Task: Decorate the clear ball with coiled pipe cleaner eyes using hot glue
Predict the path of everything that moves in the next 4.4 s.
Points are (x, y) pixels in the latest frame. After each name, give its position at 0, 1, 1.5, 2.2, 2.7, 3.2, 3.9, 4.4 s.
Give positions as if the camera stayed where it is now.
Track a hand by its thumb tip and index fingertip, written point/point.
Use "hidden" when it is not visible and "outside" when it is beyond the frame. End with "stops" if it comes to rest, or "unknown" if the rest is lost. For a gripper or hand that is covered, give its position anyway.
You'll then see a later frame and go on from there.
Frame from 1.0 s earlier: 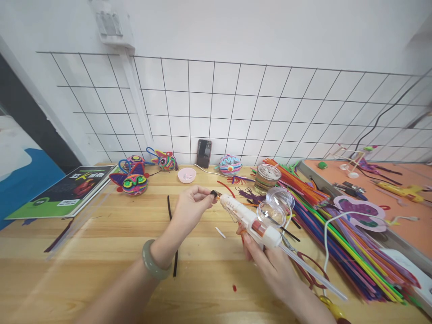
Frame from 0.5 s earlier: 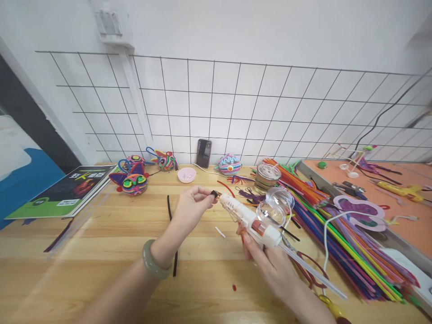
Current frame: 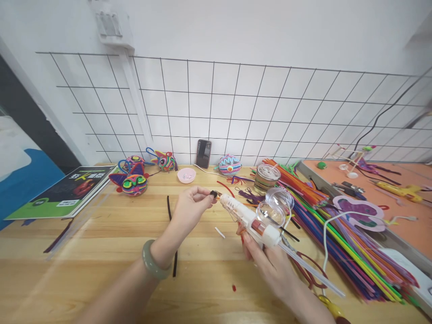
white hot glue gun: (250, 222) (219, 242) (204, 266) (209, 269) stops
black pipe cleaner coil: (213, 193) (184, 171) (198, 181) (201, 183) (208, 189) (210, 188) (225, 201) (219, 194)
orange pipe cleaner: hidden (223, 201) (223, 201) (214, 196) (218, 196) (227, 197) (221, 214) (212, 222)
left hand: (216, 197)/(211, 196) (188, 175)/(184, 174) (200, 183)/(197, 183) (204, 185)/(199, 185) (211, 190)/(207, 190) (210, 192)/(210, 189) (228, 204)/(221, 201) (223, 197)/(218, 195)
right hand: (245, 236)/(241, 241) (228, 257)/(220, 237) (229, 274)/(216, 264) (217, 200)/(217, 194) (258, 174)/(248, 175) (252, 197)/(250, 207) (244, 209)/(237, 212) (228, 224)/(219, 229)

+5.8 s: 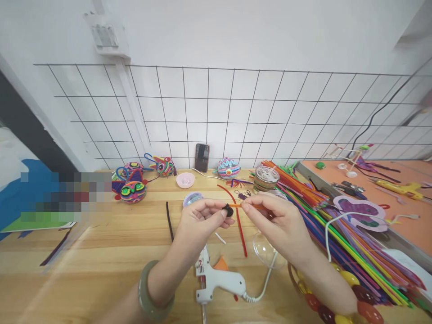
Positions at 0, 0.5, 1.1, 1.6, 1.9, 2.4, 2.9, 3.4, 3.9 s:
left hand: (234, 210)/(226, 207) (234, 212)/(227, 208) (234, 212)/(227, 207) (233, 212)/(226, 208) (234, 213)/(225, 209) (237, 216)/(226, 213) (239, 216)/(226, 214) stops
right hand: (246, 206)/(243, 211) (246, 207)/(242, 211) (245, 207)/(241, 211) (244, 208)/(239, 212) (245, 209)/(239, 213) (247, 210)/(244, 218) stops

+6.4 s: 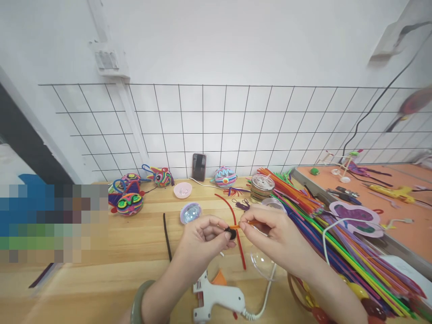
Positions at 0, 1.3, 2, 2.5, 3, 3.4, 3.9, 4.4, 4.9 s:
black pipe cleaner coil: (231, 233) (230, 234) (231, 235) (231, 235) (231, 238) (232, 242) (229, 244) (221, 232) (221, 230)
orange pipe cleaner: (234, 228) (234, 228) (234, 228) (235, 228) (234, 231) (234, 233) (232, 237) (227, 222) (227, 223)
left hand: (238, 235)/(227, 230) (238, 237)/(232, 228) (238, 239)/(230, 229) (237, 239)/(232, 232) (236, 240)/(231, 230) (234, 236)/(235, 235) (235, 237)/(236, 246) (228, 223)/(228, 230) (228, 221)/(229, 229)
right hand: (246, 225)/(244, 235) (246, 225)/(243, 235) (246, 225)/(243, 235) (247, 227)/(242, 236) (245, 228)/(241, 237) (243, 231)/(240, 239) (238, 232)/(235, 240) (240, 228)/(232, 231) (240, 230)/(230, 233)

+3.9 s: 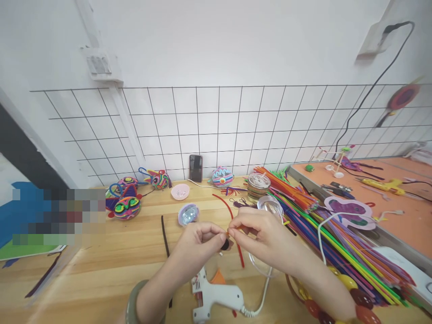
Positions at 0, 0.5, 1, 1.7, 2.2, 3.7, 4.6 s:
black pipe cleaner coil: (225, 243) (217, 232) (216, 230) (214, 225) (214, 225) hidden (229, 220)
orange pipe cleaner: (228, 236) (222, 222) (222, 223) (218, 220) (216, 218) (222, 224) (230, 214)
left hand: (231, 235)/(232, 244) (223, 222)/(224, 230) (223, 220)/(225, 228) (216, 217)/(219, 222) (214, 215)/(216, 219) (224, 226)/(225, 220) (186, 201)/(181, 217)
right hand: (234, 231)/(231, 239) (235, 226)/(227, 230) (235, 229)/(226, 232) (232, 230)/(222, 228) (227, 234)/(219, 225) (228, 230)/(232, 246) (234, 219)/(238, 233)

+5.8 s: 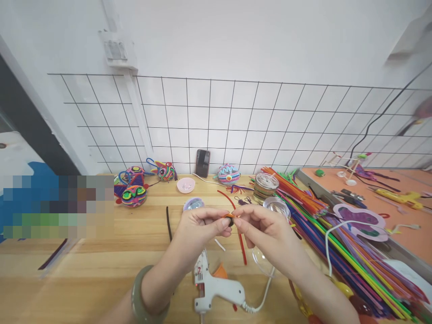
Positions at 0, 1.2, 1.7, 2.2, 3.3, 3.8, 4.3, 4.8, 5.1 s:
orange pipe cleaner: (230, 215) (230, 214) (230, 213) (228, 213) (229, 213) (234, 227) (241, 242) (248, 260) (252, 263)
left hand: (234, 221)/(231, 216) (234, 220)/(230, 215) (234, 220)/(230, 214) (233, 219)/(226, 208) (228, 213)/(233, 216) (232, 216)/(231, 220) (231, 215)/(230, 219) stops
right hand: (236, 220)/(231, 217) (238, 220)/(232, 222) (239, 221)/(233, 220) (237, 220)/(229, 219) (237, 216)/(232, 221) (238, 220)/(231, 225) (239, 221)/(232, 226) (236, 222)/(229, 229) (233, 222)/(226, 225)

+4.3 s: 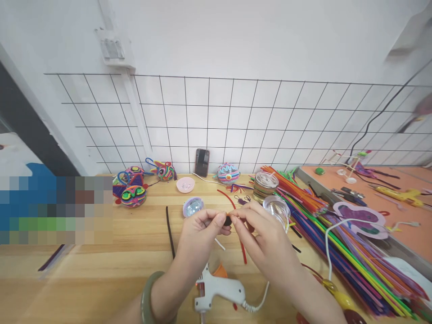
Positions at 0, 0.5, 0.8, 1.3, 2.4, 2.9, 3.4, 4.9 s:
orange pipe cleaner: (240, 242) (247, 260) (251, 263) (248, 258) (239, 264) (245, 267) (187, 292) hidden
left hand: (230, 215)/(229, 219) (227, 214)/(227, 219) (228, 214)/(227, 218) (225, 209)/(233, 216) (236, 220)/(230, 226) (236, 219)/(231, 225) (235, 218)/(227, 227) (243, 239)/(234, 235)
right hand: (238, 221)/(231, 225) (235, 222)/(228, 228) (232, 221)/(225, 225) (234, 216)/(235, 228) stops

